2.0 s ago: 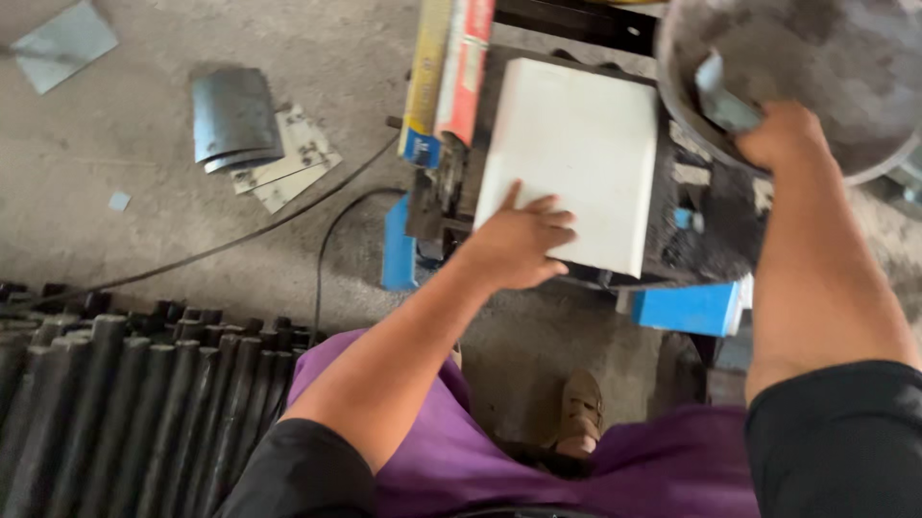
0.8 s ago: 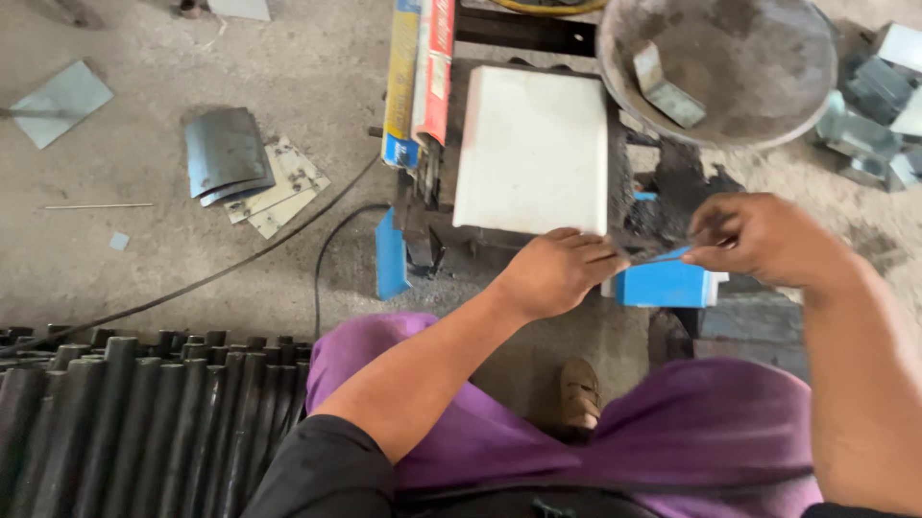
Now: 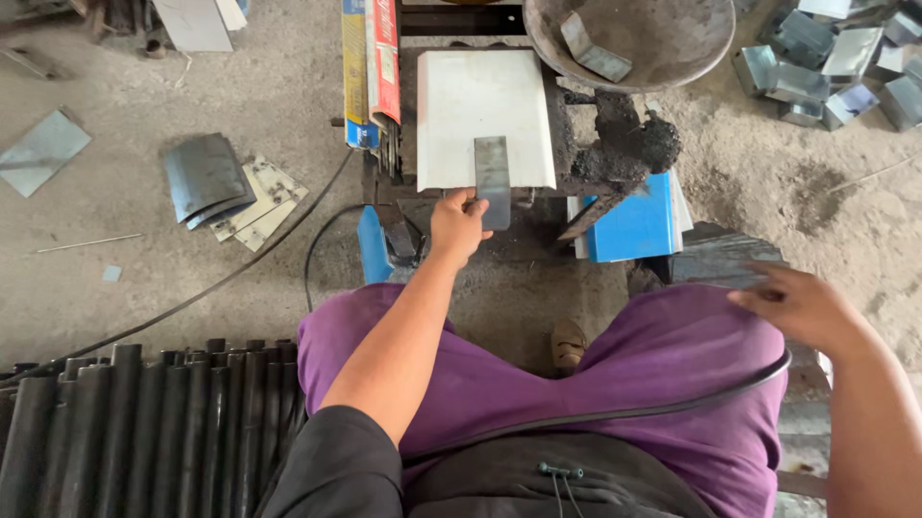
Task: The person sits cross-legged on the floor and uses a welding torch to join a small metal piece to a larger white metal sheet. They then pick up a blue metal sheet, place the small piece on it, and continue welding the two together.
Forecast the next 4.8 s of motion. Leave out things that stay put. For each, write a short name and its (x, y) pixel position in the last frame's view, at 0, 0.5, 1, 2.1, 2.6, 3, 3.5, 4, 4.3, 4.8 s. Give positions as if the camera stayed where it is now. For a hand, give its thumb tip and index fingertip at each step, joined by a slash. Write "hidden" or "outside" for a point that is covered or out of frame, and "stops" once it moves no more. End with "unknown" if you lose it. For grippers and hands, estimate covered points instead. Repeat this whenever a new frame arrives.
black welding electrode holder with cable: hidden hidden hidden (720, 148) (620, 160) (610, 164) (578, 178) (604, 167) (596, 170) (552, 178)
right hand: (736, 301)/(756, 265) (796, 338)/(790, 347) (769, 334)/(750, 337) (749, 154)/(702, 163) (609, 191)/(630, 174) (601, 190)/(621, 174) (565, 211)/(595, 184) (593, 191)/(614, 183) (586, 195)/(604, 184) (535, 219)/(573, 184)

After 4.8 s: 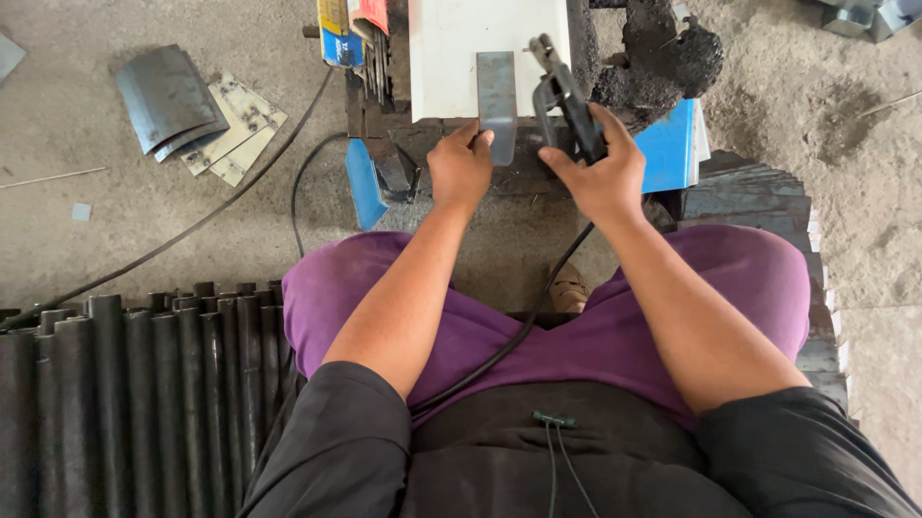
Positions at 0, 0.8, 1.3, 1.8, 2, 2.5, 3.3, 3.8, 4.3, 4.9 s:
black welding electrode holder with cable: (568, 101) (549, 102) (548, 111) (558, 102) (560, 101) (560, 105) (553, 108) (551, 107) (551, 105) (569, 113)
left hand: (487, 133)/(482, 119) (489, 131)/(470, 142) (478, 138)/(472, 145) stops
right hand: (545, 152)/(593, 108) (528, 155)/(579, 105) (530, 162)/(573, 111) (537, 140)/(569, 109) (536, 140)/(577, 105) (536, 142)/(572, 107) (531, 152)/(569, 111) (530, 148)/(565, 107) (532, 148)/(569, 106) (550, 128)/(582, 97)

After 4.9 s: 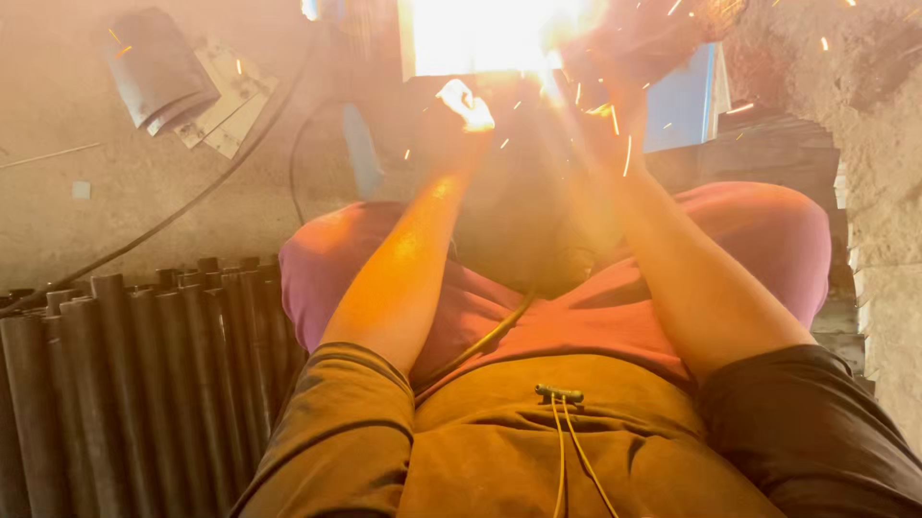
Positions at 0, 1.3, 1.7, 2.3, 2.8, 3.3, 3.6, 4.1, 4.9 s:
grey metal strip: hidden (488, 63) (489, 64) (493, 61) (495, 54) (488, 62) (504, 52) stops
black welding electrode holder with cable: (576, 69) (655, 127) (655, 117) (643, 129) (685, 117) (716, 109) (742, 102) (728, 98) (702, 103)
left hand: (487, 91)/(466, 112) (485, 95)/(461, 86) (484, 95)/(462, 86) (488, 92)/(465, 85) (506, 103)/(464, 83) (487, 92)/(448, 75) (346, 29)/(343, 44) (370, 44)/(365, 60) (405, 96)/(415, 87)
right hand: (555, 86)/(591, 49) (638, 190)/(645, 134) (635, 184)/(641, 127) (626, 186)/(632, 118) (682, 132)/(708, 124) (683, 135)/(718, 112) (699, 132)/(716, 115) (690, 131)/(707, 113) (671, 146)/(689, 96)

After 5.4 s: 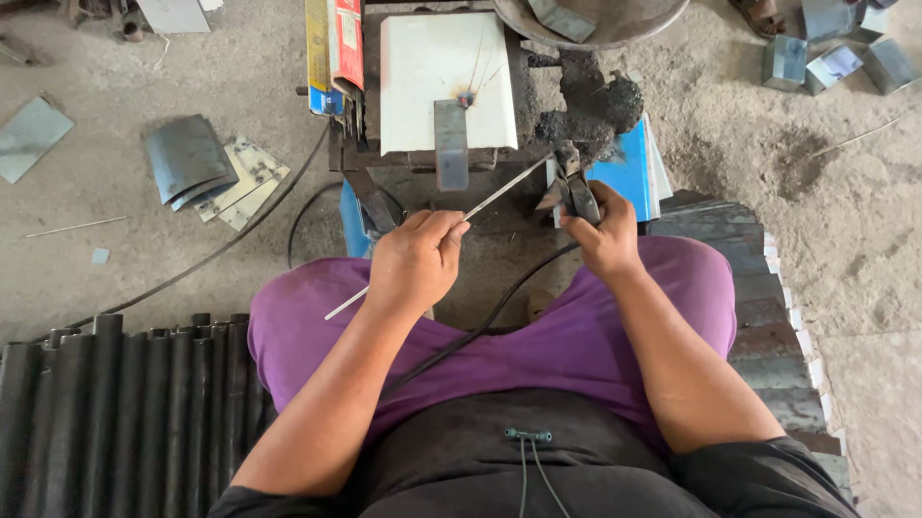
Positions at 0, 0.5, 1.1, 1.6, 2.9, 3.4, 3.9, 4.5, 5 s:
black welding electrode holder with cable: (575, 190) (571, 189) (590, 176) (608, 179) (627, 200) (619, 198) (621, 194) (613, 188) (613, 184)
thin welding rod: (444, 235) (446, 241) (465, 169) (504, 115) (536, 112) (527, 117) (535, 115) (526, 118) (526, 115)
left hand: (461, 224)/(458, 218) (471, 226)/(470, 220) (396, 194)/(387, 203) (402, 140)/(372, 122) (466, 188)/(465, 203) (453, 187)/(464, 198) stops
right hand: (568, 218)/(572, 204) (567, 217)/(574, 204) (588, 192)/(581, 167) (608, 184)/(599, 169) (597, 216)/(628, 193) (578, 213)/(620, 176) (579, 216)/(621, 176) (571, 211)/(612, 179) (574, 210)/(613, 171)

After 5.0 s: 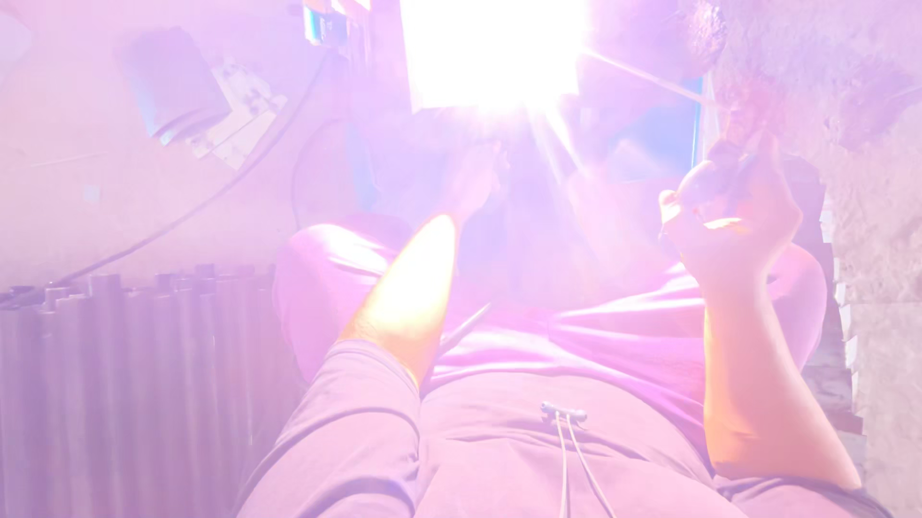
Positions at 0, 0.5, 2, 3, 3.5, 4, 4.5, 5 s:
black welding electrode holder with cable: (720, 165) (722, 169) (709, 170) (767, 154) (849, 327) (813, 318) (808, 302) outside
thin welding rod: (622, 68) (625, 70) (624, 74) (821, 191) (882, 228) (870, 219) (819, 249) (740, 238)
left hand: (497, 143)/(505, 159) (499, 144)/(506, 162) (501, 138)/(507, 154) (490, 128)/(465, 122) (499, 127)/(446, 112) (503, 125)/(448, 110) (505, 125)/(458, 113) (517, 128)/(474, 118)
right hand: (666, 192)/(721, 149) (667, 193)/(708, 160) (661, 193)/(700, 161) (724, 168)/(758, 147) (865, 306)/(848, 297) (784, 303)/(789, 306) (826, 291)/(799, 273) outside

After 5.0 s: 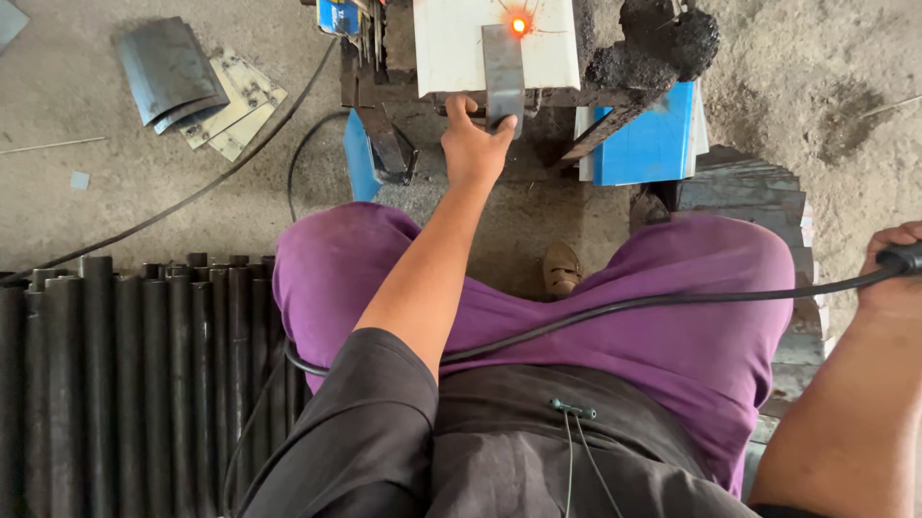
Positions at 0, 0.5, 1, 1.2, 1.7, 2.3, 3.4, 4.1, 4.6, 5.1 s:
grey metal strip: (504, 81) (502, 75) (510, 70) (518, 72) (520, 68) (522, 68) (527, 69) stops
black welding electrode holder with cable: (902, 259) (918, 220) (446, 282) (437, 263) (432, 247) (427, 247) (431, 232) (431, 225) (434, 215) (434, 211)
thin welding rod: (724, 235) (611, 208) (407, 159) (413, 154) (415, 144) (408, 149) (414, 133) (410, 138) (416, 129) (416, 119)
left hand: (513, 119)/(472, 107) (501, 127)/(490, 142) (507, 128)/(500, 156) (514, 128)/(502, 158) (513, 132)/(507, 156) (507, 128)/(502, 157) (510, 127)/(501, 154) (511, 121)/(506, 144) (507, 130)/(510, 134) (517, 121)/(512, 135)
right hand: outside outside (453, 332)/(435, 271) (448, 319)/(427, 254) (451, 302)/(422, 234) (446, 297)/(414, 233) (449, 284)/(424, 219) (449, 282)/(424, 211) (453, 281)/(437, 191) (453, 271)/(438, 197)

